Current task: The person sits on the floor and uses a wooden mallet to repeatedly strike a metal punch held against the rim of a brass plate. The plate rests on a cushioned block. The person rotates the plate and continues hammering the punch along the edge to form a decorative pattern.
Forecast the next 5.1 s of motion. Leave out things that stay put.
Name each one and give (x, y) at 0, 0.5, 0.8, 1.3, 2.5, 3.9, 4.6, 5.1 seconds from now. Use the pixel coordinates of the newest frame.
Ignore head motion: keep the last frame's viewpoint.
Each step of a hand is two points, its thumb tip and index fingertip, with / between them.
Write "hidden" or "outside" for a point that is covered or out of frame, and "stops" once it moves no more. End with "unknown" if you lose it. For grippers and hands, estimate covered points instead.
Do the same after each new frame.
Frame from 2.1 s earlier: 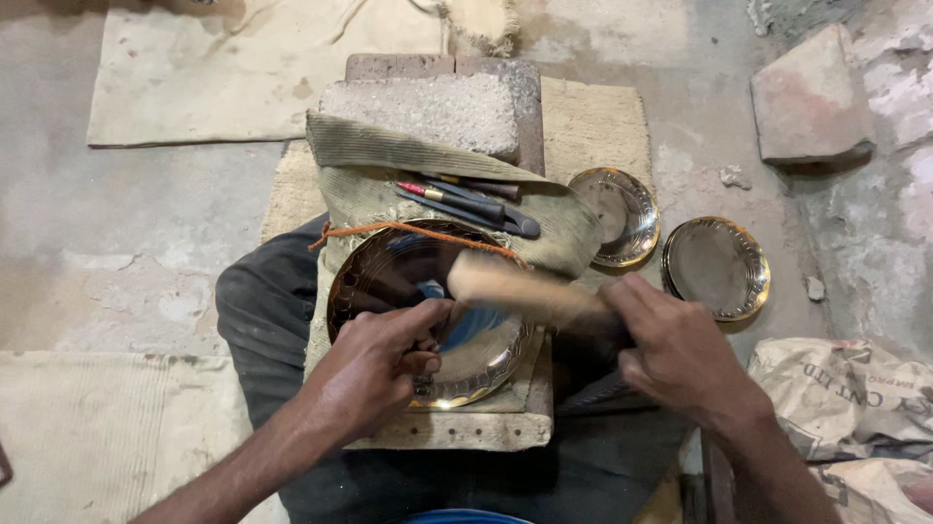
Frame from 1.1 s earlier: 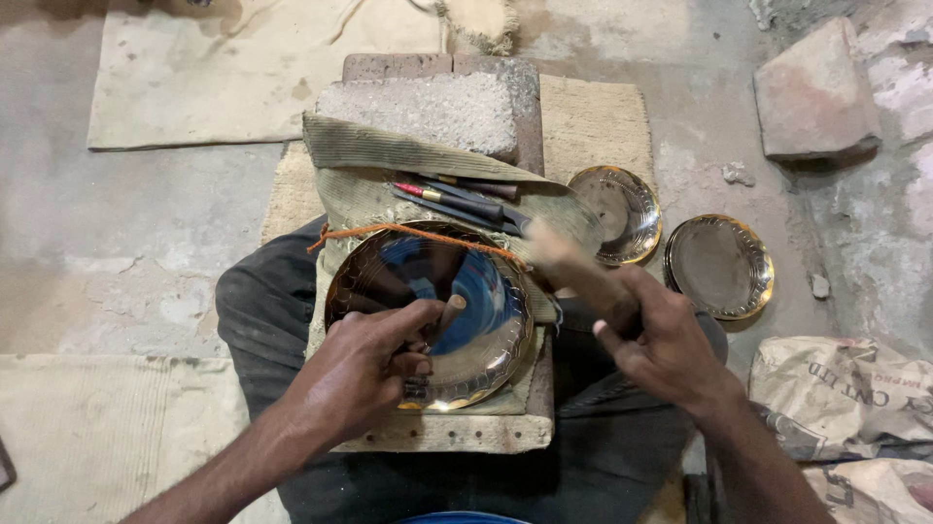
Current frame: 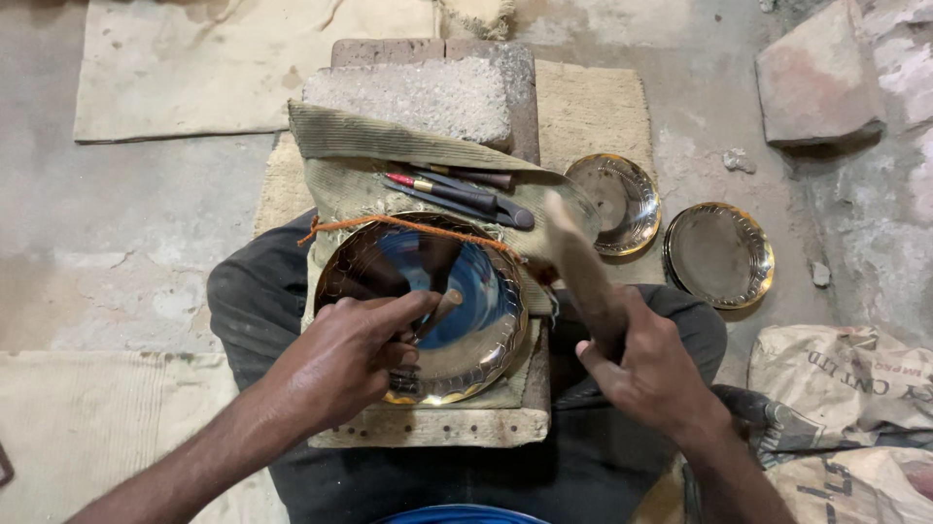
wooden mallet: (588, 278) (545, 294) (545, 313) (584, 298) (509, 299) (586, 263) (612, 260) (552, 310)
metal punch: (440, 311) (436, 313) (433, 311) (434, 310) (378, 280) (450, 315) (451, 315) (443, 319)
left hand: (409, 354)/(447, 303) (406, 350)/(440, 297) (408, 353)/(435, 298) (400, 354)/(438, 295) (391, 335)/(390, 268) (440, 357)/(457, 308) (426, 356)/(452, 305) (425, 355)/(448, 312)
right hand: (585, 345)/(603, 295) (597, 361)/(589, 304) (595, 368)/(583, 313) (576, 361)/(589, 316) (510, 352)/(528, 330) (638, 356)/(621, 281) (627, 345)/(643, 304) (625, 373)/(606, 310)

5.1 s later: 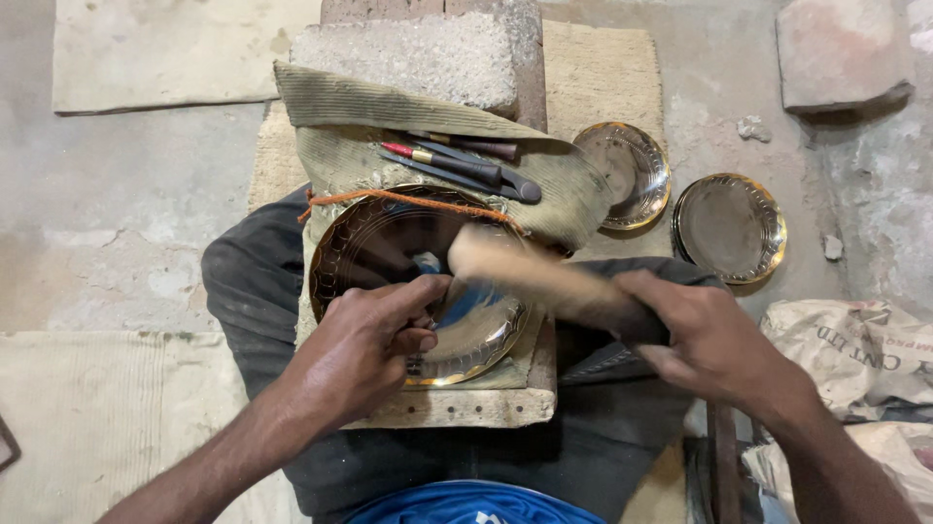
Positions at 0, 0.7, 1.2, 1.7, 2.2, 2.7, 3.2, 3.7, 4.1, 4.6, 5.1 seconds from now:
wooden mallet: (557, 287) (553, 293) (566, 285) (614, 250) (558, 291) (547, 301) (570, 291) (611, 272) (563, 296) (606, 285) (551, 310)
left hand: (427, 334)/(450, 290) (425, 338)/(445, 291) (425, 335)/(447, 288) (415, 335)/(441, 285) (414, 334)/(446, 280) (411, 338)/(440, 285) (407, 339)/(437, 288) (405, 334)/(438, 282) stops
right hand: (631, 350)/(613, 286) (621, 357)/(607, 286) (608, 341)/(606, 290) (602, 335)/(620, 290) (586, 357)/(598, 306) (588, 360)/(598, 308) (582, 353)/(600, 307) (583, 351)/(606, 315) (581, 362)/(598, 307) (582, 363)/(601, 323) (572, 379)/(584, 330)

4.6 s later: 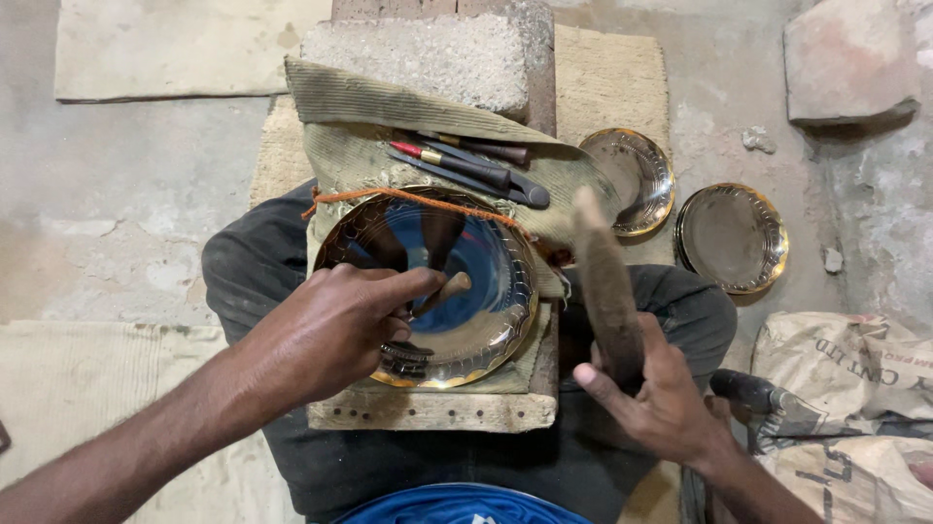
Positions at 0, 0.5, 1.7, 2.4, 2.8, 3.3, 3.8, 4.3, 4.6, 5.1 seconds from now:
wooden mallet: (608, 291) (552, 314) (555, 325) (583, 329) (538, 322) (579, 142) (536, 250) (610, 199) (562, 272) (600, 256)
metal punch: (443, 294) (442, 292) (446, 295) (447, 293) (434, 285) (397, 241) (463, 300) (459, 294) (455, 301) (464, 295)
left hand: (401, 333)/(439, 285) (402, 334)/(440, 286) (399, 323)/(447, 291) (392, 320)/(442, 293) (403, 293)/(458, 280) (407, 310)/(416, 239) (453, 338)/(465, 283) (450, 337)/(458, 295) (433, 338)/(461, 287) (447, 341)/(462, 295)
right hand: (582, 369)/(602, 329) (571, 385)/(585, 335) (570, 395)/(590, 340) (573, 394)/(591, 345) (555, 387)/(574, 339) (549, 245)/(592, 212) (598, 315)/(593, 242) (656, 285)/(643, 230) (666, 302)/(646, 251) (651, 313)/(636, 254)

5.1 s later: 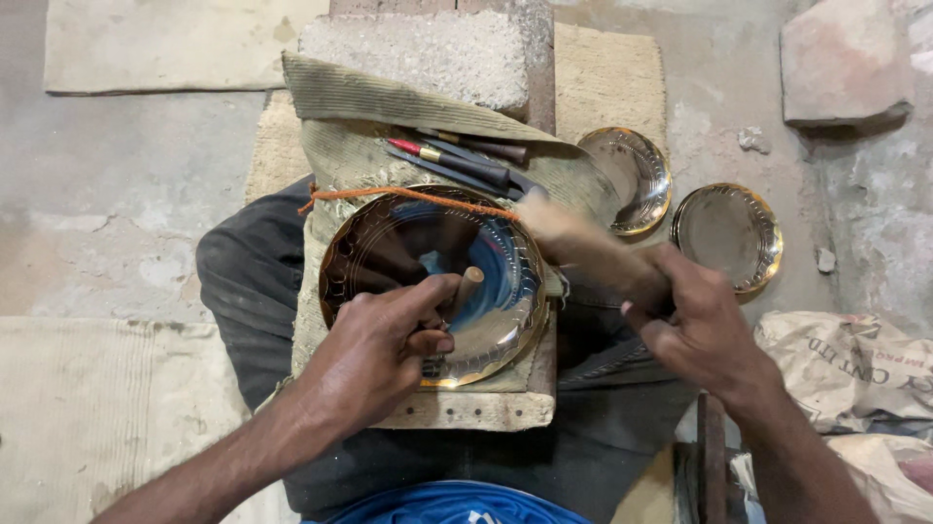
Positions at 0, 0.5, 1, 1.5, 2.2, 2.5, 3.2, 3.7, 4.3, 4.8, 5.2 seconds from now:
wooden mallet: (598, 255) (567, 266) (557, 295) (626, 276) (597, 281) (577, 308) (618, 295) (618, 296) (587, 313) (550, 321) (586, 318)
metal punch: (462, 294) (463, 297) (453, 300) (462, 297) (460, 300) (460, 302) (460, 302) (455, 304) (449, 304) stops
left hand: (445, 339)/(460, 293) (446, 342)/(464, 288) (440, 336)/(464, 286) (431, 342)/(459, 288) (423, 341)/(457, 288) (422, 343)/(457, 295) (417, 344)/(461, 289) (416, 343)/(467, 288) (409, 345)/(458, 296) stops
right hand: (648, 312)/(633, 253) (632, 325)/(640, 277) (633, 335)/(628, 280) (644, 348)/(638, 293) (609, 356)/(625, 304) (609, 368)/(619, 312) (585, 362)/(609, 322) (582, 367)/(608, 328) (568, 380)/(596, 332) (569, 386)/(591, 339) (573, 387)/(592, 343)

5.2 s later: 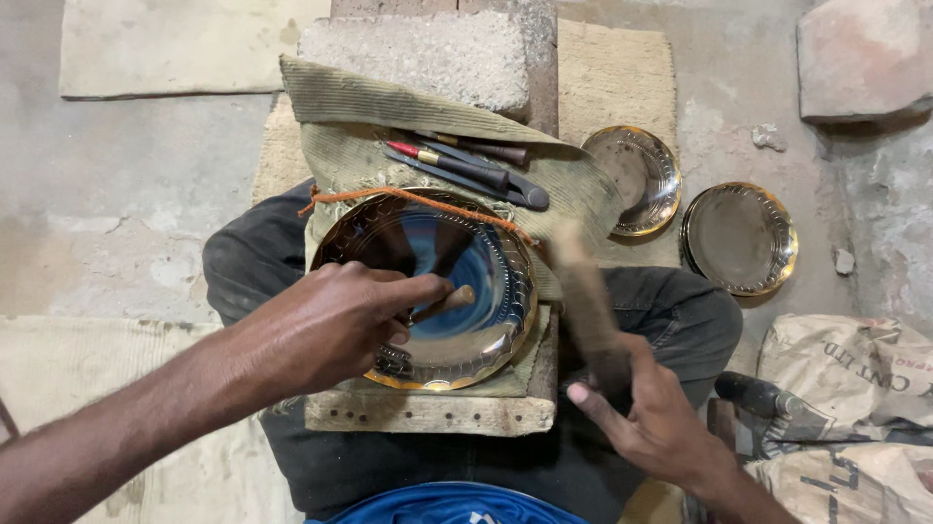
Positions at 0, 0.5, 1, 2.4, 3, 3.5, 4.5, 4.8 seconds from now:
wooden mallet: (592, 320) (543, 334) (566, 329) (602, 114) (554, 257) (549, 218) (625, 215) (556, 275)
metal punch: (446, 303) (440, 302) (442, 302) (363, 254) (462, 298) stops
left hand: (410, 340)/(460, 294) (398, 329)/(445, 299) (397, 329)/(435, 306) (381, 331)/(390, 241) (459, 339)/(469, 283) (456, 340)/(453, 287) (439, 339)/(467, 285) (447, 340)/(459, 294)
right hand: (578, 390)/(597, 345) (570, 394)/(591, 343) (573, 399)/(595, 349) (558, 232)/(608, 191) (626, 302)/(614, 227) (662, 276)/(633, 222) (661, 304)/(645, 243) (656, 315)/(638, 248)

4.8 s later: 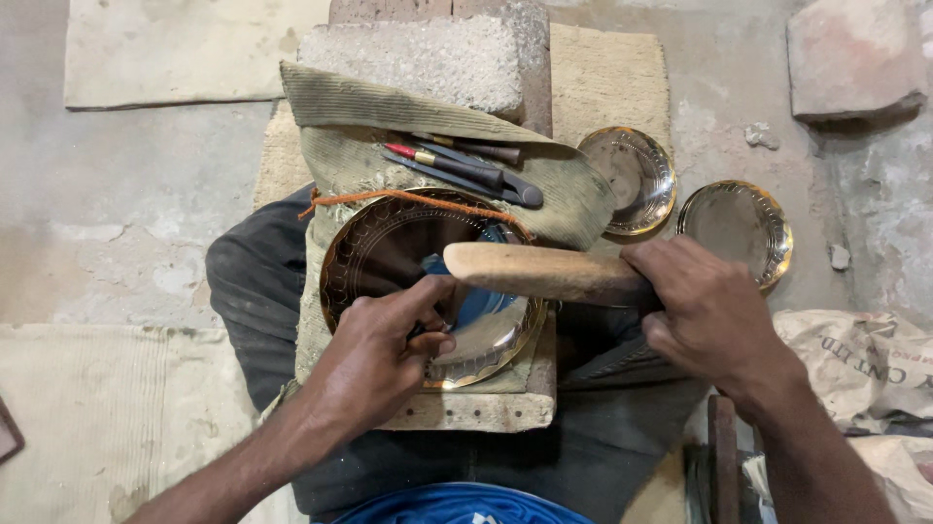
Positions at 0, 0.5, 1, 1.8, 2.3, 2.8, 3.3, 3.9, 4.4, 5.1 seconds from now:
wooden mallet: (554, 275) (602, 252) (559, 284) (611, 266) (565, 305) (625, 275) (555, 315) (590, 301) (556, 324) (595, 320)
left hand: (447, 340)/(458, 295) (445, 341)/(465, 287) (441, 343)/(460, 295) (430, 343)/(458, 292) (431, 343)/(467, 290) (426, 344)/(461, 295) (424, 344)/(463, 295) (426, 342)/(472, 296) (421, 337)/(460, 298) (416, 336)/(453, 297)
right hand: (654, 312)/(634, 247) (633, 316)/(639, 252) (645, 329)/(645, 271) (635, 351)/(635, 296) (631, 359)/(627, 300) (611, 354)/(624, 298) (602, 370)/(616, 315) (595, 376)/(606, 321) (583, 374)/(600, 335) (583, 381)/(610, 334)

